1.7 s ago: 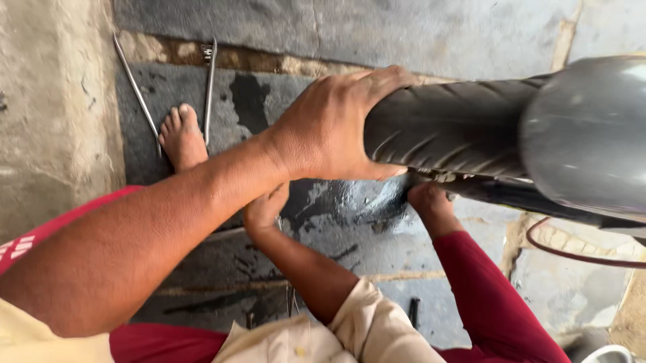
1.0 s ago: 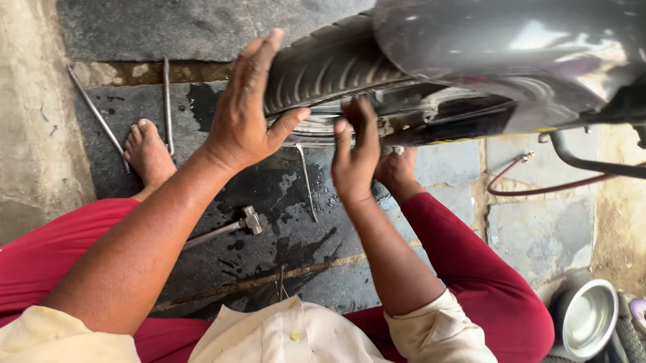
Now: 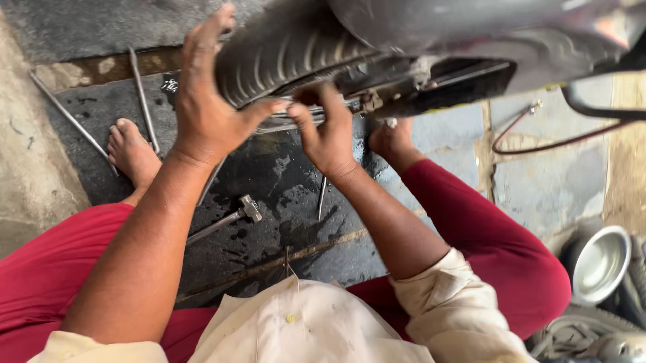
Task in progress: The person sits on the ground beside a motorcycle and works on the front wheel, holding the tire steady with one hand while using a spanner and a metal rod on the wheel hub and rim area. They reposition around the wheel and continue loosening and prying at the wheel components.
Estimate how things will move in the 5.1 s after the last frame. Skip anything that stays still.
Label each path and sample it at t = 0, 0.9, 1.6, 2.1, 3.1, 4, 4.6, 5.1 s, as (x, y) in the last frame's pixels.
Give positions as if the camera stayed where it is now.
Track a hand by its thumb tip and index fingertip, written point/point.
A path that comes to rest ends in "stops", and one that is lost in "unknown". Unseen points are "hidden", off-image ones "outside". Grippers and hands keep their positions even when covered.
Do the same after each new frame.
metal tire lever rod: (323, 192) (328, 179) (342, 106) (302, 153) (249, 178) (350, 127) (356, 128) (362, 130)
left hand: (282, 103)/(226, 20) (276, 98)/(237, 9) (280, 88)/(244, 19) (298, 91)/(270, 17) (324, 108)/(286, 20) (294, 90)/(248, 17) (297, 94)/(252, 21) (293, 95)/(250, 24)
right hand: (292, 115)/(302, 104) (333, 185)/(338, 185) (337, 131)/(344, 126) (302, 164)/(312, 180) (254, 183)/(250, 199) (332, 136)/(340, 129) (319, 126)/(326, 123) (343, 140)/(353, 137)

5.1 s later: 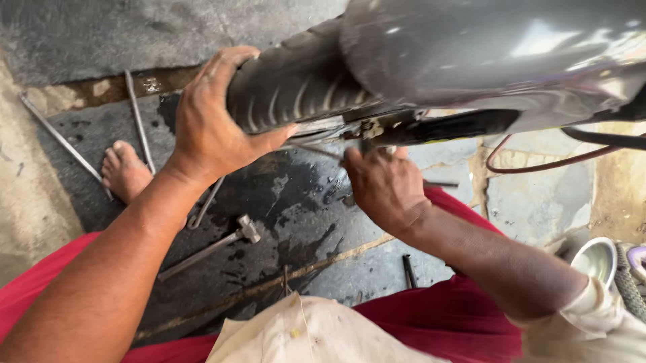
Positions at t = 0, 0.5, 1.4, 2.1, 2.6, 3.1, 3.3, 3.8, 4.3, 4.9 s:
metal tire lever rod: (368, 165) (346, 152) (314, 229) (300, 213) (292, 203) (354, 150) (348, 144) (311, 206) (278, 262) (291, 170)
left hand: (296, 126)/(253, 57) (294, 126)/(251, 61) (320, 130)/(278, 56) (328, 140)/(278, 51) (305, 127)/(260, 58) (296, 128)/(260, 54) (299, 129)/(261, 56) (309, 137)/(267, 65) (325, 149)/(279, 62) (296, 129)/(251, 67)
right hand: (343, 163)/(353, 160) (316, 155)/(327, 157) (293, 186)/(295, 206) (292, 124)/(285, 132) (293, 204)/(290, 196) (329, 153)/(335, 147) (325, 150)/(331, 144) (318, 165)/(311, 148) (263, 189)/(259, 202) (277, 172)/(278, 176)

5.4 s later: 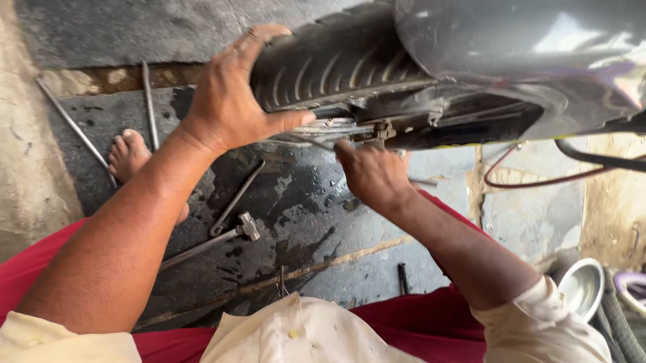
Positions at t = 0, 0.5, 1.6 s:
left hand: (313, 120)/(286, 34) (319, 126)/(282, 51) (342, 147)/(306, 48)
right hand: (342, 161)/(343, 157) (319, 140)/(326, 137) (234, 141)/(233, 134)

